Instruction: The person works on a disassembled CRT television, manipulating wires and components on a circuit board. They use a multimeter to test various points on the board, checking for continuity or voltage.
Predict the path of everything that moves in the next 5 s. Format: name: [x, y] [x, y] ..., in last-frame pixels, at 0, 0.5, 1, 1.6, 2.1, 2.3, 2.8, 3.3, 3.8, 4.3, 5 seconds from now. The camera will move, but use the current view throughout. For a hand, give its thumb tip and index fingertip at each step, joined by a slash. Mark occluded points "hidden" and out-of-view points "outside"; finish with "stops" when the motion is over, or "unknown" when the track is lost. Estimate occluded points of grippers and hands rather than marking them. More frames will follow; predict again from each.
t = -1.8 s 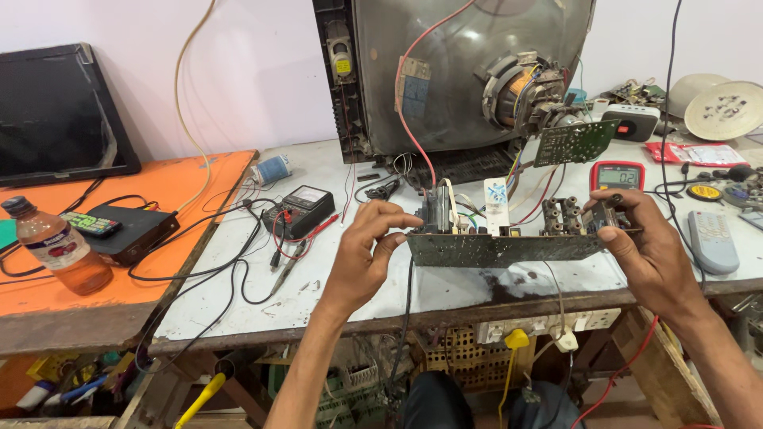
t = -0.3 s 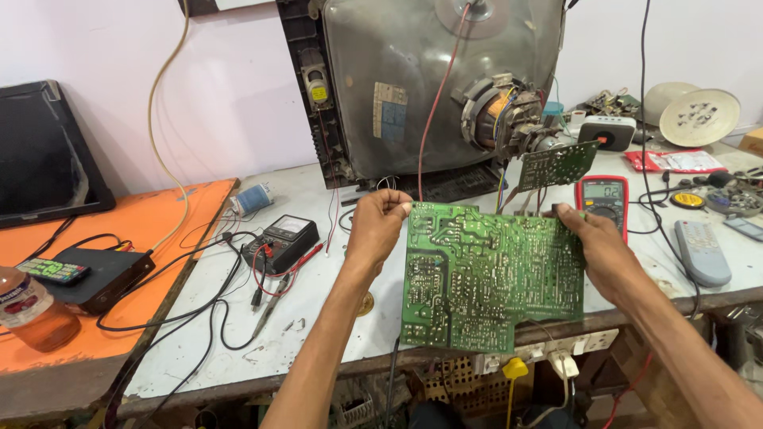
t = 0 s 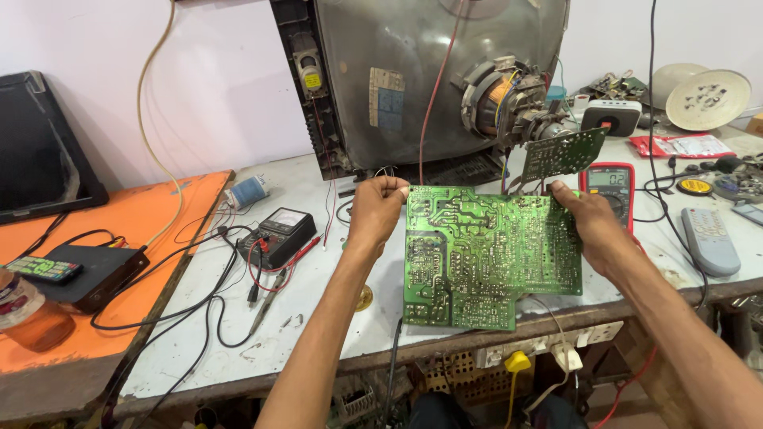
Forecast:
large green circuit board: [491, 255] [489, 263] [492, 277] [501, 300] stops
red and grey multimeter probe: hidden hidden hidden hidden outside outside [752, 423] [716, 383] [643, 370] [623, 378] [629, 384]
left hand: [408, 188]/[410, 188] [404, 198]/[405, 191] [370, 224]/[370, 227] [358, 226]/[353, 239] [431, 401]/[420, 417] outside outside [338, 281]/[326, 272] [335, 282]/[330, 276] [352, 287]/[352, 276] [531, 363]/[540, 360]
right hand: [556, 186]/[541, 203] [566, 203]/[547, 214] [591, 211]/[559, 219] [659, 316]/[656, 304] outside outside outside/[742, 420] [745, 388]/outside [623, 360]/[630, 344] [602, 370]/[602, 348] [607, 375]/[591, 356]

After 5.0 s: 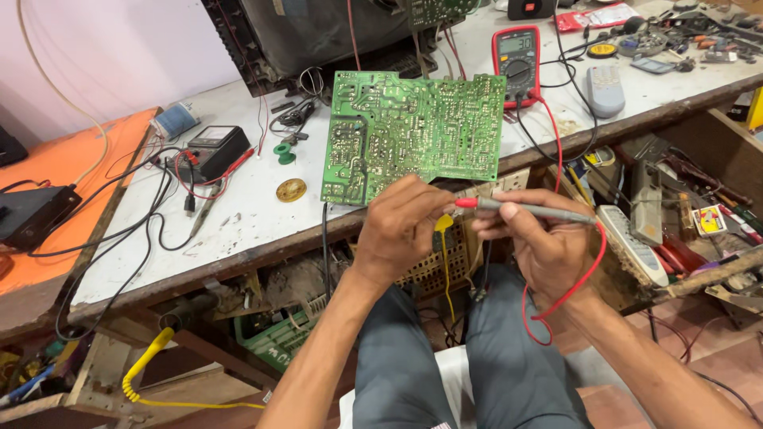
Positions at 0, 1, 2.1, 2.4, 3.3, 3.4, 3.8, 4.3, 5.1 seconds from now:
red and grey multimeter probe: [525, 210] [531, 192] [551, 187] [551, 189] [544, 188] [544, 187] [542, 192] [539, 195] [538, 199]
left hand: [443, 206]/[447, 198] [248, 178]/[244, 170] [256, 180]/[244, 172] [256, 181]/[244, 173] stops
right hand: [508, 207]/[495, 195] [515, 188]/[511, 175] [533, 177]/[530, 171] [534, 181]/[530, 178] [528, 179]/[522, 172] [526, 179]/[522, 172] [523, 183]/[520, 178] [522, 187]/[519, 181] [520, 191]/[518, 185]

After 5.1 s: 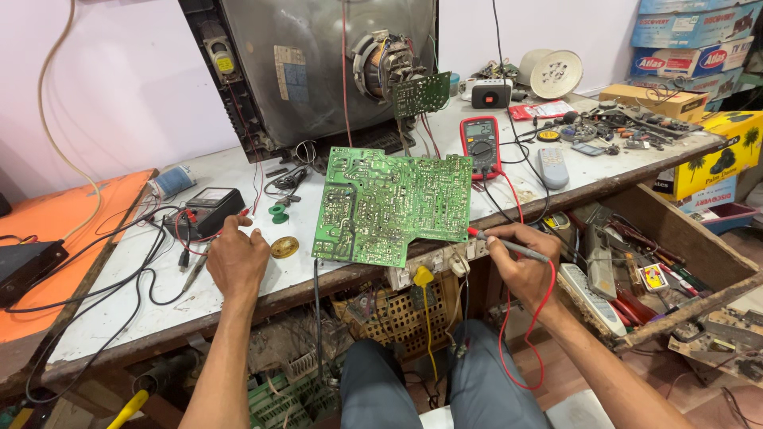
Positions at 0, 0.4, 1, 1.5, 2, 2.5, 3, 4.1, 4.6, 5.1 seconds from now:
red and grey multimeter probe: [508, 244] [507, 244] [507, 244] [507, 245] [517, 200] [504, 196] [499, 196] stops
right hand: [492, 238]/[491, 232] [493, 238]/[490, 232] [493, 238]/[490, 233] [491, 235]/[489, 230] [502, 194]/[501, 187] [493, 193]/[486, 177] [490, 195]/[484, 180] stops

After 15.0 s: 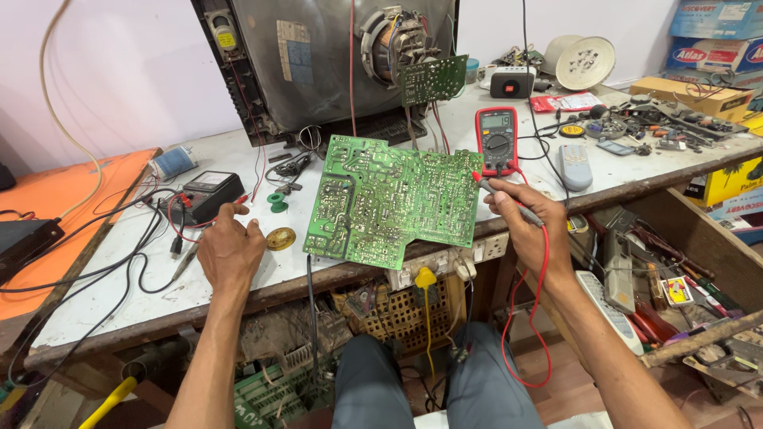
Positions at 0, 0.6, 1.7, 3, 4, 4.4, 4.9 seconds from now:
red and grey multimeter probe: [508, 200] [509, 201] [508, 202] [515, 203] [654, 200] [659, 197] [641, 215]
left hand: [255, 224]/[242, 213] [254, 224]/[242, 213] [254, 223]/[241, 213] [255, 223]/[242, 212] [254, 224]/[242, 213] [272, 220]/[260, 209] [258, 223]/[247, 213]

